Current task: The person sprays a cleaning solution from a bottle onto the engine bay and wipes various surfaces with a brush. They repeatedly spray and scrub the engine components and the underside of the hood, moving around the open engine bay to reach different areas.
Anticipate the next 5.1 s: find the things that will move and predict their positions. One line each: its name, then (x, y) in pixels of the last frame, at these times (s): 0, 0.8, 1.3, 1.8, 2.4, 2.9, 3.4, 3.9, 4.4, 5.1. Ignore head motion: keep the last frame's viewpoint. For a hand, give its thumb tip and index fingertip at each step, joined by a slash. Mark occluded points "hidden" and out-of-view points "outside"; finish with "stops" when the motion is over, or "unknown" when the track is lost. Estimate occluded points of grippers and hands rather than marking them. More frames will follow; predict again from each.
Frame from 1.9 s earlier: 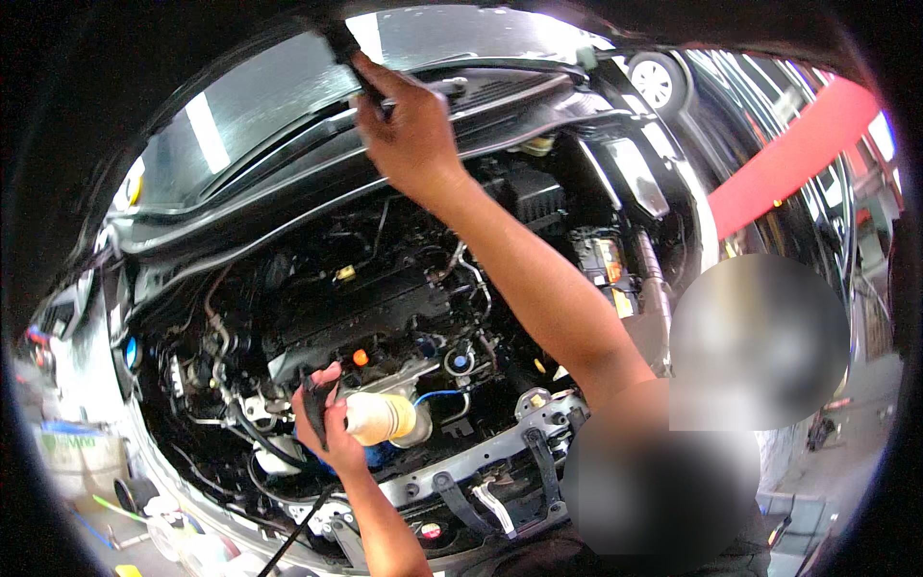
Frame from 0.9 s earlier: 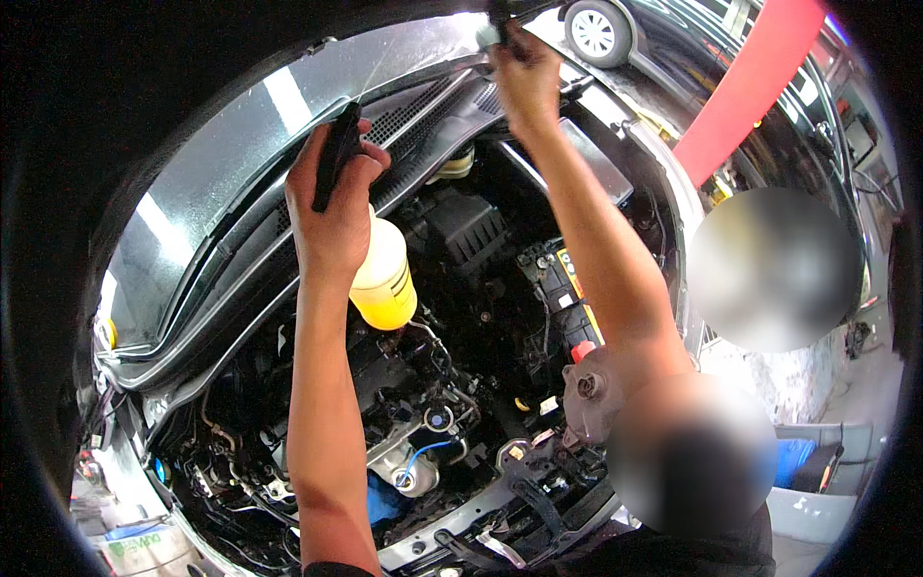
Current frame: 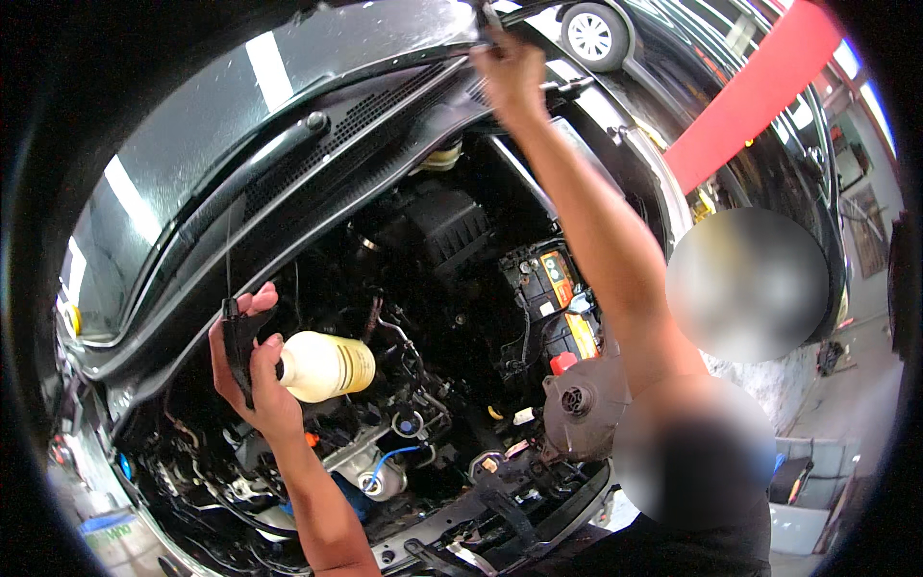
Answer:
spray bottle with yellow liquid: (313, 365) (332, 359) (343, 438) outside (653, 522) (687, 332) (671, 408) (787, 463) hidden hidden
black detailing brush: (489, 26) (415, 20) (318, 53) (688, 307) (754, 315) (544, 18) (532, 7) (711, 34) hidden hidden
left hand: (270, 343)/(254, 293) (339, 344)/(307, 306) (347, 425)/(329, 393) (461, 575)/(446, 556) (729, 420)/(726, 380) (684, 217)/(665, 171) (655, 370)/(622, 294) (817, 421)/(841, 364) unknown
right hand: (474, 50)/(479, 32) (412, 51)/(419, 35) (317, 93)/(319, 86) (684, 354)/(686, 292) (748, 363)/(749, 315) (552, 38)/(555, 24) (523, 16)/(523, 11) (718, 49)/(712, 25) (870, 352)/(895, 274) unknown

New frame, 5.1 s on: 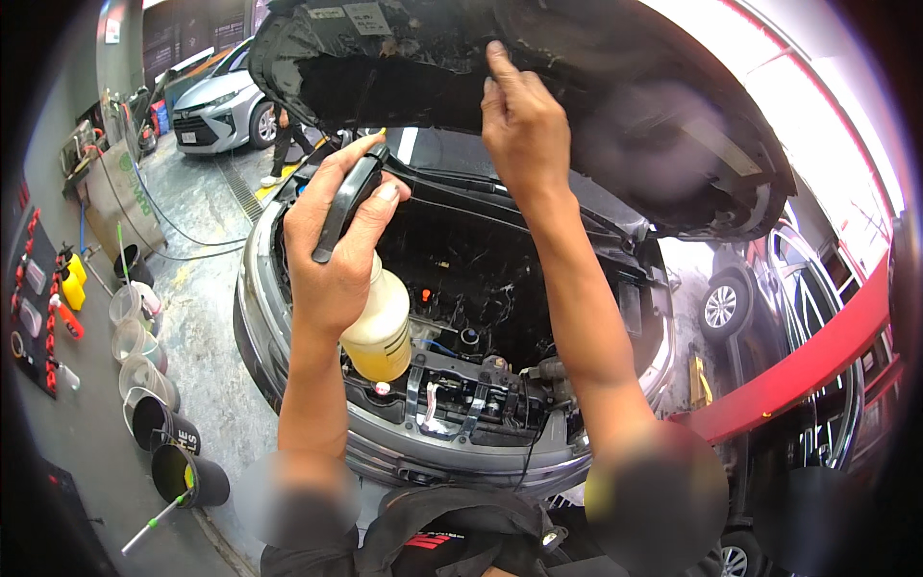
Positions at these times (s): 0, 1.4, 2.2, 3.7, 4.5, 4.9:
spray bottle with yellow liquid: (371, 307) (334, 259) (302, 256) (358, 248) (374, 265) (381, 263)
black detailing brush: (495, 61) (586, 87) (594, 117) (521, 144) (594, 141) (652, 126)
left hand: (383, 186)/(380, 140) (346, 165)/(364, 114) (328, 163)/(359, 114) (372, 167)/(394, 117) (374, 183)/(398, 135) (393, 186)/(414, 133)
right hand: (495, 97)/(495, 61) (542, 84)/(569, 72) (561, 125)/(585, 113) (510, 158)/(530, 132) (564, 162)/(588, 140) (624, 143)/(651, 120)

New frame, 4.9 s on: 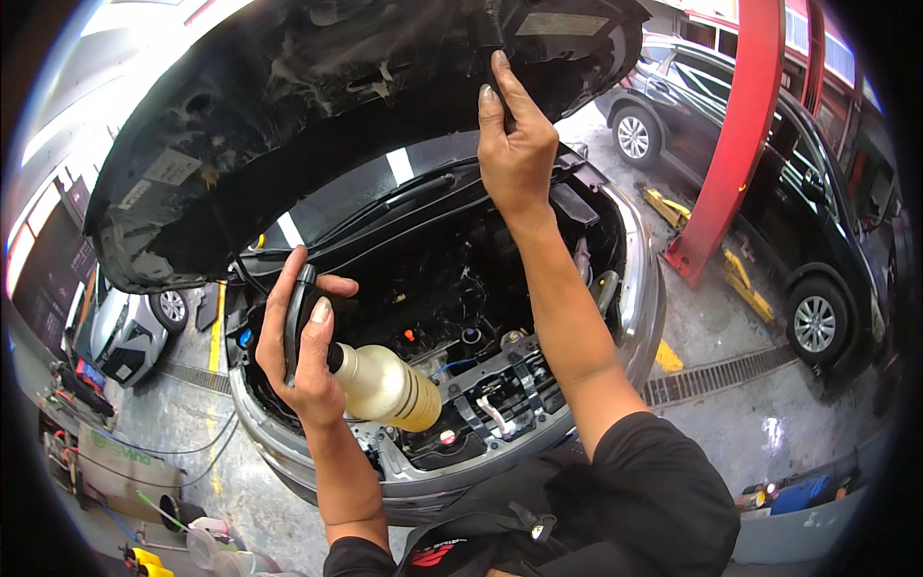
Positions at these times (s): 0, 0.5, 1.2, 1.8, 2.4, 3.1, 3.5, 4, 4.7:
spray bottle with yellow liquid: (372, 381) (396, 360) (412, 330) (397, 343) (401, 362) (483, 326) (519, 305) (519, 333) (507, 339)
black detailing brush: (493, 61) (461, 53) (491, 91) (542, 43) (529, 102) (475, 112) (507, 93) (618, 49) (588, 61)
left hand: (321, 311)/(296, 245) (346, 283)/(331, 213) (416, 168)/(407, 120) (391, 225)/(370, 152) (366, 300)/(338, 240) (422, 273)/(391, 235) (465, 253)/(429, 210) (454, 276)/(427, 219) (451, 284)/(426, 227)
right hand: (478, 94)/(489, 56) (461, 102)/(461, 58) (492, 124)/(493, 96) (528, 76)/(540, 47) (508, 122)/(517, 105) (489, 136)/(488, 113) (508, 128)/(514, 94) (595, 63)/(604, 47) (554, 86)/(562, 63)

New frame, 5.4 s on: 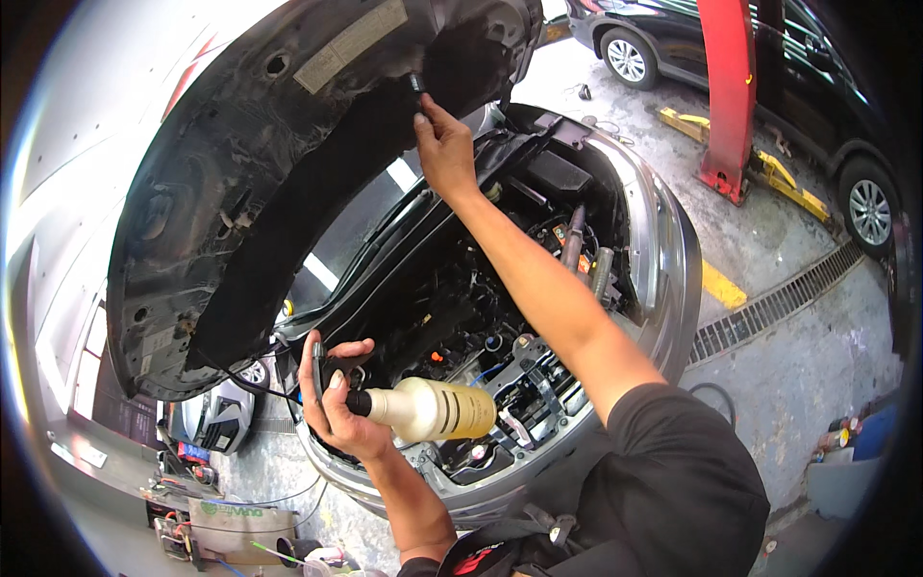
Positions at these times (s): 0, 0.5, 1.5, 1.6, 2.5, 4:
spray bottle with yellow liquid: (415, 408) (419, 381) (533, 138) (518, 149) (521, 166) (544, 125)
black detailing brush: (420, 92) (422, 101) (520, 22) (475, 22) (504, 38) (511, 70)
left hand: (336, 379)/(313, 328) (344, 341)/(325, 292) (464, 5)/outside (452, 24)/(444, 6) (463, 84)/(446, 48) (509, 82)/(489, 53)
right hand: (406, 122)/(412, 103) (422, 122)/(426, 94) (516, 37)/(519, 29) (476, 45)/(478, 28) (503, 50)/(506, 38) (512, 73)/(514, 67)

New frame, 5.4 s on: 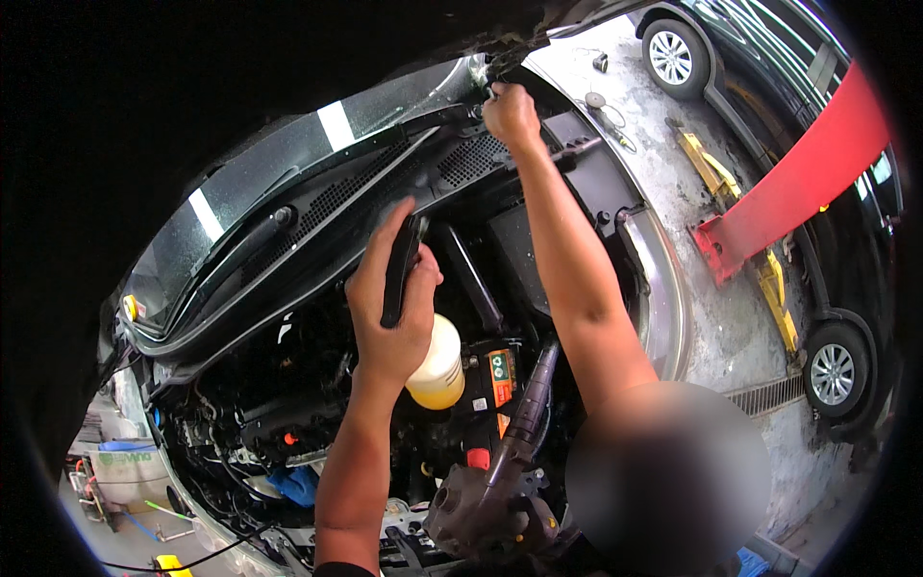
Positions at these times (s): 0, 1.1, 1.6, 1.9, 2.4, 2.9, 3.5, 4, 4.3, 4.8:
spray bottle with yellow liquid: (430, 346) (424, 439) (415, 450) (434, 443) (412, 484) outside outside (406, 568) (400, 567) (399, 554)
black detailing brush: (492, 84) (550, 61) (588, 59) (546, 85) (613, 212) (663, 387) (574, 418) (579, 417) (610, 365) (582, 357)
left hand: (420, 265)/(416, 203) (378, 399)/(341, 323) (359, 420)/(321, 358) (376, 415)/(339, 351) (363, 465)/(355, 424) outside/(429, 575) (473, 548)/(466, 527) (415, 567)/(409, 545) (401, 561)/(397, 538) (402, 550)/(402, 524)
right hand: (491, 102)/(494, 86) (548, 85)/(552, 66) (589, 102)/(591, 72) (548, 115)/(551, 94) (591, 108)/(582, 94) (662, 398)/(655, 388) (544, 420)/(558, 426) (562, 421)/(571, 429) (590, 350)/(602, 358) (564, 357)/(573, 362)

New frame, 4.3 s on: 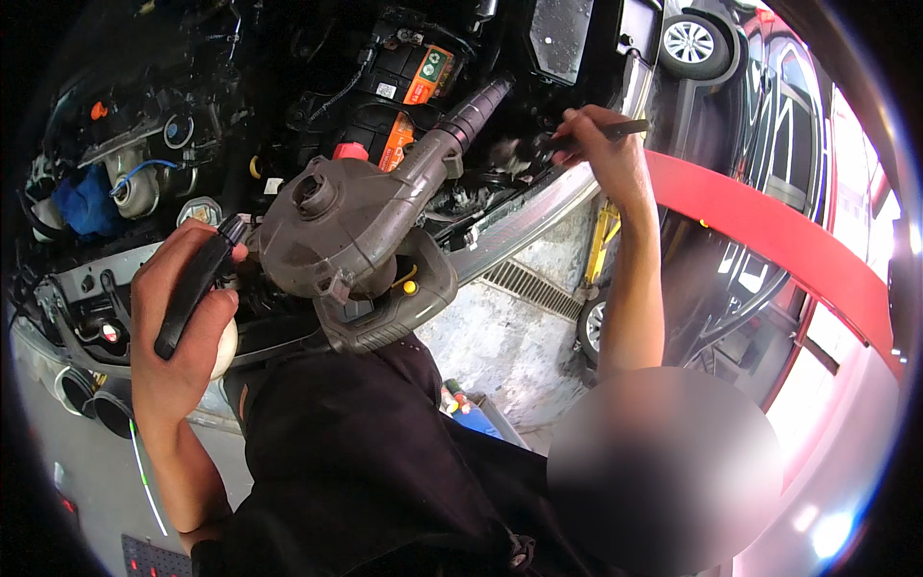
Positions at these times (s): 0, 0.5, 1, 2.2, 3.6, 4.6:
spray bottle with yellow liquid: (211, 317) (212, 286) (215, 327) (246, 454) (136, 416) (139, 468)
black detailing brush: (570, 140) (531, 116) (546, 165) (435, 304) (228, 353) (108, 343)
left hand: (215, 303)/(215, 251) (219, 278)/(226, 225) (224, 301)/(223, 256) (230, 424)/(225, 402) (123, 390)/(112, 364) (119, 457)/(110, 438)
right hand: (565, 112)/(561, 129) (517, 103)/(513, 115) (539, 139)/(535, 156) (441, 297)/(434, 297) (222, 352)/(226, 344) (106, 349)/(109, 338)

